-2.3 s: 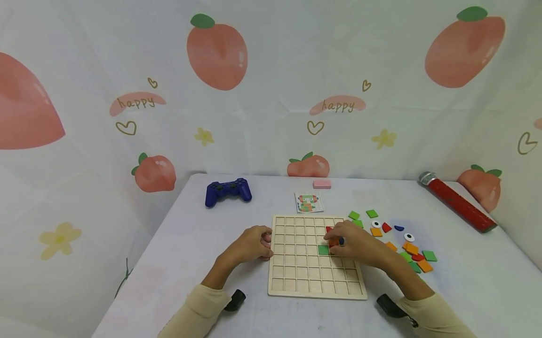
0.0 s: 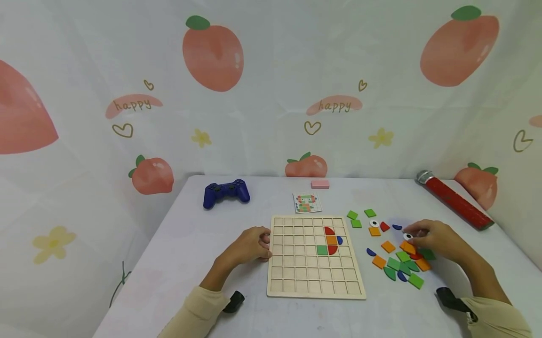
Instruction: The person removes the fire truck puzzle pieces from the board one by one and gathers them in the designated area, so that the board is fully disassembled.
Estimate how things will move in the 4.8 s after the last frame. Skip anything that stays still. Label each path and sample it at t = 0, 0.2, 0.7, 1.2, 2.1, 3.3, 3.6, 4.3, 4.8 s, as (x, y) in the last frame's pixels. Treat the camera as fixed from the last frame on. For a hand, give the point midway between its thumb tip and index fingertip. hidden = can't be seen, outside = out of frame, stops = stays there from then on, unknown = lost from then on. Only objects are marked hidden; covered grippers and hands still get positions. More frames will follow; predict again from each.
white round eye piece: (408, 236) (408, 236) (405, 235) (384, 234) (341, 239) (320, 240) stops
right hand: (406, 240) (406, 240) (403, 238) (382, 239) (338, 242) (316, 242) (317, 241) (337, 228) (358, 218)

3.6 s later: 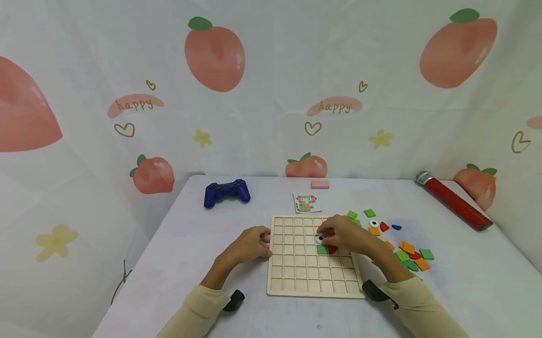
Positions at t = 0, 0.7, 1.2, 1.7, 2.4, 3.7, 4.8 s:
light green square tile: (369, 213) (369, 213) (369, 213) (369, 213) (369, 213) (372, 214) (335, 225)
right hand: (317, 240) (337, 228) (357, 218) (368, 214) (371, 215) (371, 217) (333, 227)

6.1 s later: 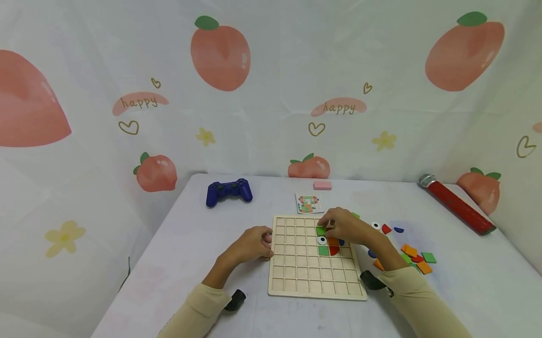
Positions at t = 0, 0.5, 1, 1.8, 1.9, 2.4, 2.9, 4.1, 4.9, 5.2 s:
light green square tile: (356, 215) (356, 215) (356, 215) (356, 215) (356, 215) (356, 215) (354, 217) (356, 219) (328, 224) (319, 227)
right hand: (319, 232) (317, 231) (317, 230) (333, 222) (335, 221) (350, 216) (355, 216) (355, 221) (327, 226) (317, 229)

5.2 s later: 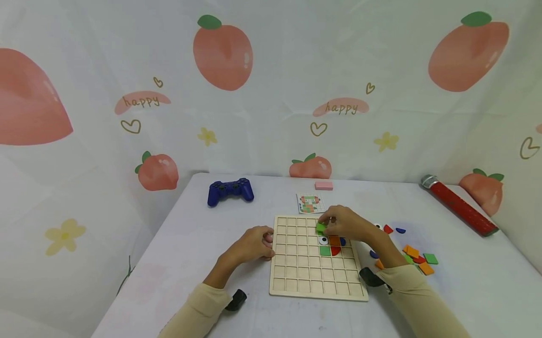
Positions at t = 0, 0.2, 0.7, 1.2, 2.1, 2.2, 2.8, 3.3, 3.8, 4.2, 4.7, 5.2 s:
light green square tile: (358, 227) (358, 227) (358, 227) (358, 227) (358, 227) (358, 227) (358, 227) (358, 227) (358, 227) (358, 227) (354, 223) (339, 225)
right hand: (319, 229) (314, 231) (310, 232) (309, 232) (321, 229) (324, 227) (346, 222) (355, 227) (355, 228) (356, 229) (352, 226) (337, 228)

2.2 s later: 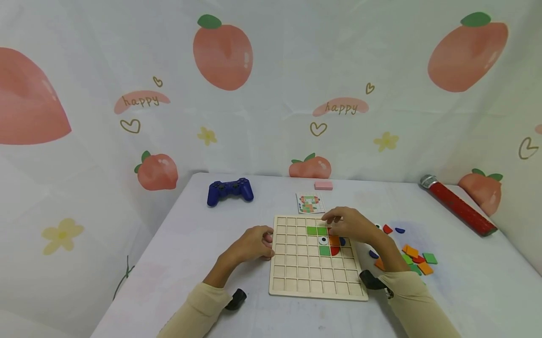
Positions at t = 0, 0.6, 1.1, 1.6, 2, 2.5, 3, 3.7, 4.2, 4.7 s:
light green square tile: (356, 229) (356, 229) (356, 229) (357, 227) (358, 227) (353, 223) (339, 224) (314, 226) (305, 227) (301, 229)
right hand: (323, 227) (346, 222) (355, 227) (355, 228) (356, 229) (352, 226) (337, 227) (312, 228) (301, 230) (298, 231)

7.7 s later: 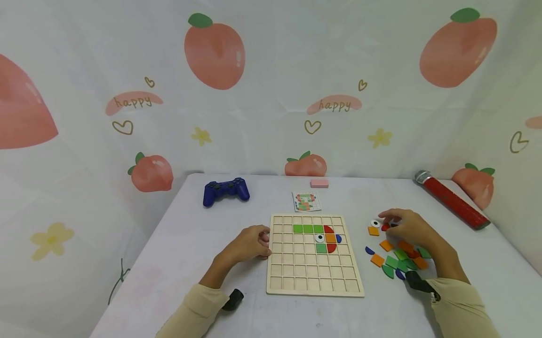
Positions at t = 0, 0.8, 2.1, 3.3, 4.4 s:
red quarter-circle tile: (385, 226) (386, 228) (343, 225) (295, 226) (287, 229)
right hand: (382, 229) (388, 232) (342, 228) (293, 229) (286, 231)

